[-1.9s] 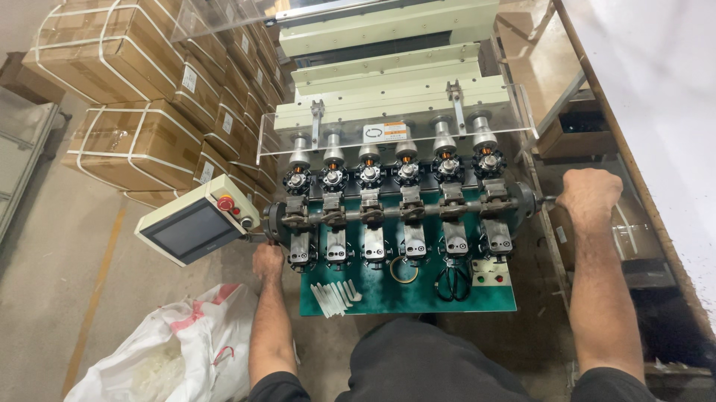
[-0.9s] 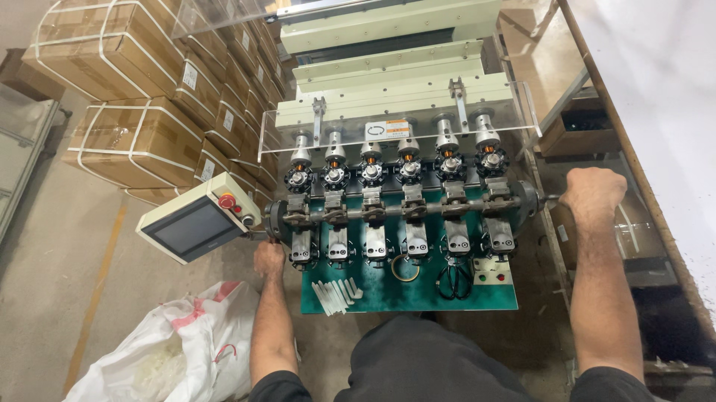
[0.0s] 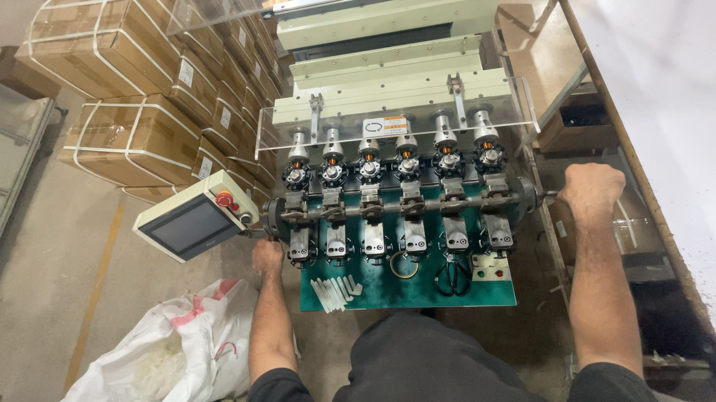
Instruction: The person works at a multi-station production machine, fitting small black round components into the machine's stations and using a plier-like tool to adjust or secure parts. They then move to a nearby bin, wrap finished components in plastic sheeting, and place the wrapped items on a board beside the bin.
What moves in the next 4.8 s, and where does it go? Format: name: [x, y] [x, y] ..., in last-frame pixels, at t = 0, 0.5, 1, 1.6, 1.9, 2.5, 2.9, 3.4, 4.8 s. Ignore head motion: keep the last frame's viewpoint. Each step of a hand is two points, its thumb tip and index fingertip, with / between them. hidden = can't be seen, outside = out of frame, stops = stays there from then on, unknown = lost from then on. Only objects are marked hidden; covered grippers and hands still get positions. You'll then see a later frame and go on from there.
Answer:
left hand: [274, 238]/[270, 237] [274, 239]/[270, 241] [274, 240]/[271, 239] [273, 242]/[271, 237] [274, 239]/[271, 239] [275, 243]/[271, 243] [276, 248]/[273, 255] [260, 251]/[271, 249] [263, 248]/[271, 243]
right hand: [564, 193]/[579, 187] [562, 196]/[577, 190] [560, 197]/[577, 189] [562, 197]/[578, 191] [562, 196]/[578, 191] [564, 199]/[578, 191] [570, 200]/[578, 185] [522, 226]/[538, 217] [439, 283]/[454, 288]

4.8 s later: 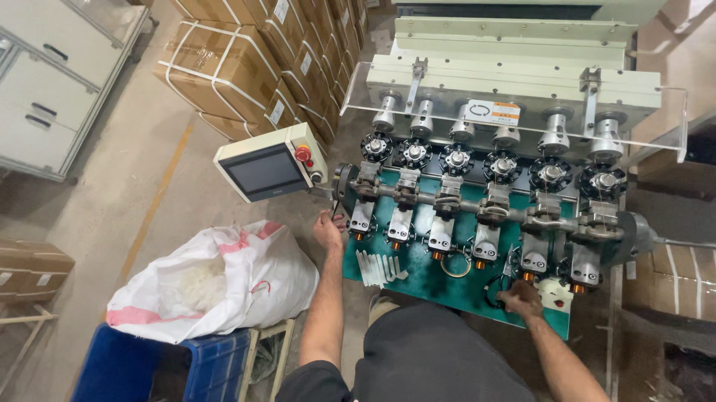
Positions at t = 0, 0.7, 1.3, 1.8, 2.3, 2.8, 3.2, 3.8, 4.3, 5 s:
black-handled scissors: [502, 285] [569, 370] [669, 233] [698, 213] outside [710, 216] [657, 207] [648, 217] [626, 208] [566, 210]
left hand: [322, 207]/[330, 203] [418, 296]/[419, 300] [606, 192]/[599, 189] [589, 194]/[582, 193] [571, 175]/[567, 173] [570, 202]/[576, 199] [538, 182]/[525, 183] [514, 175]/[512, 173] [498, 182]/[490, 177] [472, 164]/[471, 164]
right hand: [489, 290]/[503, 300] [574, 399]/[579, 382] [654, 259]/[680, 256] [651, 245]/[666, 239] [657, 246]/[669, 242] [650, 250]/[661, 244] [605, 239]/[619, 228] [597, 243]/[605, 239] [583, 236]/[586, 231] [545, 239]/[555, 234]

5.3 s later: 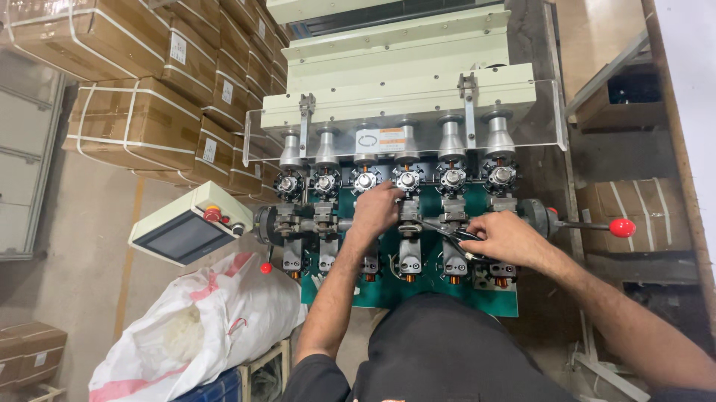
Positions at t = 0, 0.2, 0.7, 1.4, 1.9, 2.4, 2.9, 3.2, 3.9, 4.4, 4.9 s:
black-handled scissors: [454, 234] [429, 225] [386, 224] [427, 235] [397, 223] [343, 222] [362, 226] [341, 218] [315, 226] [363, 266] [460, 309]
left hand: [395, 204]/[401, 195] [375, 194]/[369, 188] [362, 177]/[364, 175] [343, 184]/[343, 182] [338, 195]/[334, 190] [331, 181]/[333, 179] [319, 209]/[324, 199] [291, 196]/[287, 196] [287, 181]/[288, 178] [280, 205]/[287, 195] [305, 218]/[308, 211]
right hand: [464, 247]/[474, 235] [442, 236]/[453, 226] [396, 234]/[410, 225] [436, 247]/[445, 237] [405, 233]/[418, 221] [354, 233]/[367, 219] [374, 236]/[388, 226] [350, 231]/[366, 214] [326, 237]/[342, 226] [367, 274]/[373, 266] [462, 319]/[469, 313]

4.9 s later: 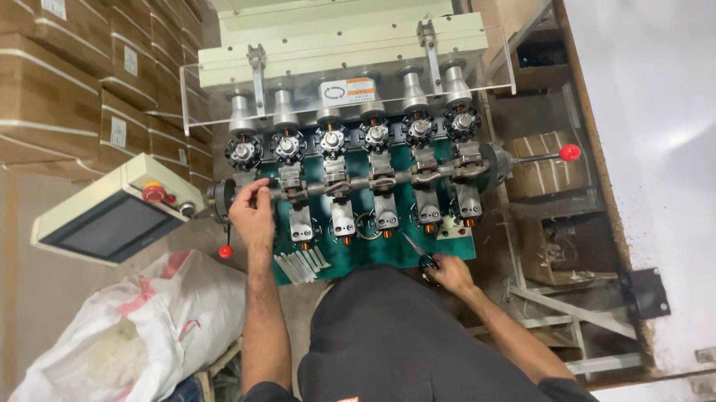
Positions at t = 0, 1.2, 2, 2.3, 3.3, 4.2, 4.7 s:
black-handled scissors: [425, 260] [404, 248] stops
round black stator with copper coil: [258, 243] [258, 243] [258, 243] [260, 242] [286, 280] [294, 274] [306, 269]
left hand: [264, 188]/[265, 181] [268, 271]/[267, 264] [231, 255]/[227, 248] [246, 219]/[262, 217] [300, 277]/[292, 264] [281, 257]/[300, 256] [295, 249]/[317, 249]
right hand: [427, 269]/[432, 263] [459, 138]/[450, 131] [393, 246]/[388, 241] [297, 262]/[294, 256] [314, 265]/[318, 277] [329, 262]/[323, 257] [336, 256]/[323, 251]

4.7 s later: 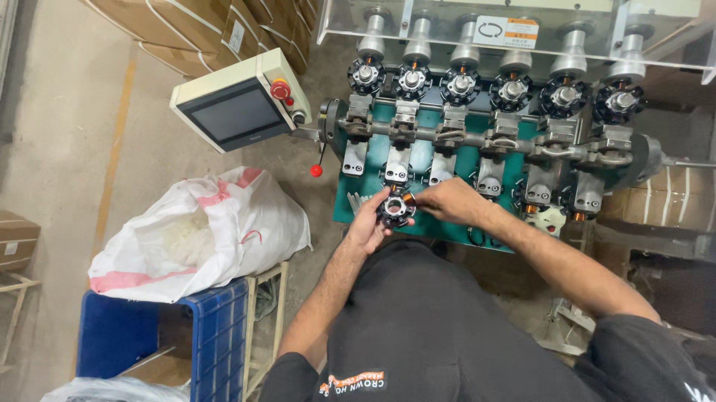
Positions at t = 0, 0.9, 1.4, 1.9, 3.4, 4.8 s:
round black stator with copper coil: [396, 208] [349, 221] [364, 229] [377, 217] hidden [407, 190]
round black stator with copper coil: [396, 176] [396, 176] [396, 176] [396, 176] [402, 185] [387, 214]
left hand: [385, 188]/[406, 195] [350, 215]/[353, 211] [369, 233]/[366, 215] [388, 218]/[385, 205] [393, 152]/[406, 147] [394, 206]/[389, 201]
right hand: [424, 207]/[412, 199] [400, 224]/[395, 231] [399, 229]/[403, 238] [416, 227]/[419, 233] [421, 165]/[399, 174] [422, 219]/[418, 209]

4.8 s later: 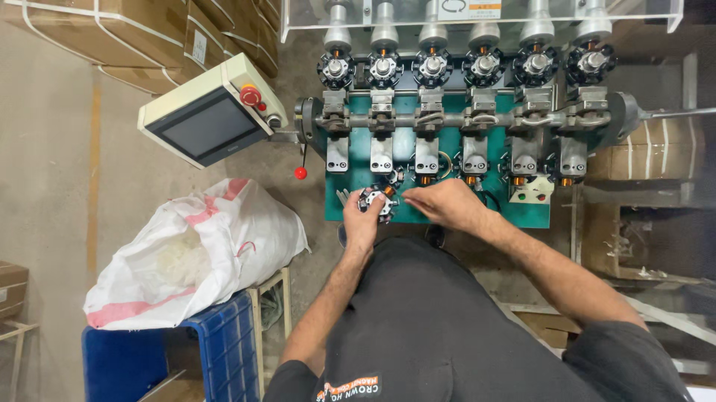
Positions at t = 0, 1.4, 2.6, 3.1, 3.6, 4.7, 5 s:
round black stator with copper coil: [377, 204] [392, 202] [342, 240] [360, 221] [385, 203] [388, 190] [395, 180]
white insulating strip: hidden hidden [380, 209] [378, 215] [394, 193] hidden hidden
left hand: [383, 195]/[377, 191] [367, 185]/[395, 188] [347, 236]/[348, 234] [372, 223]/[360, 204] [392, 211]/[392, 190] [404, 185]/[396, 176] [407, 173]/[419, 172]
right hand: [411, 205]/[407, 195] [399, 190]/[400, 187] [384, 218]/[385, 222] [393, 219]/[401, 223] [407, 190]/[406, 182] [411, 187]/[405, 189] [456, 177]/[430, 186]

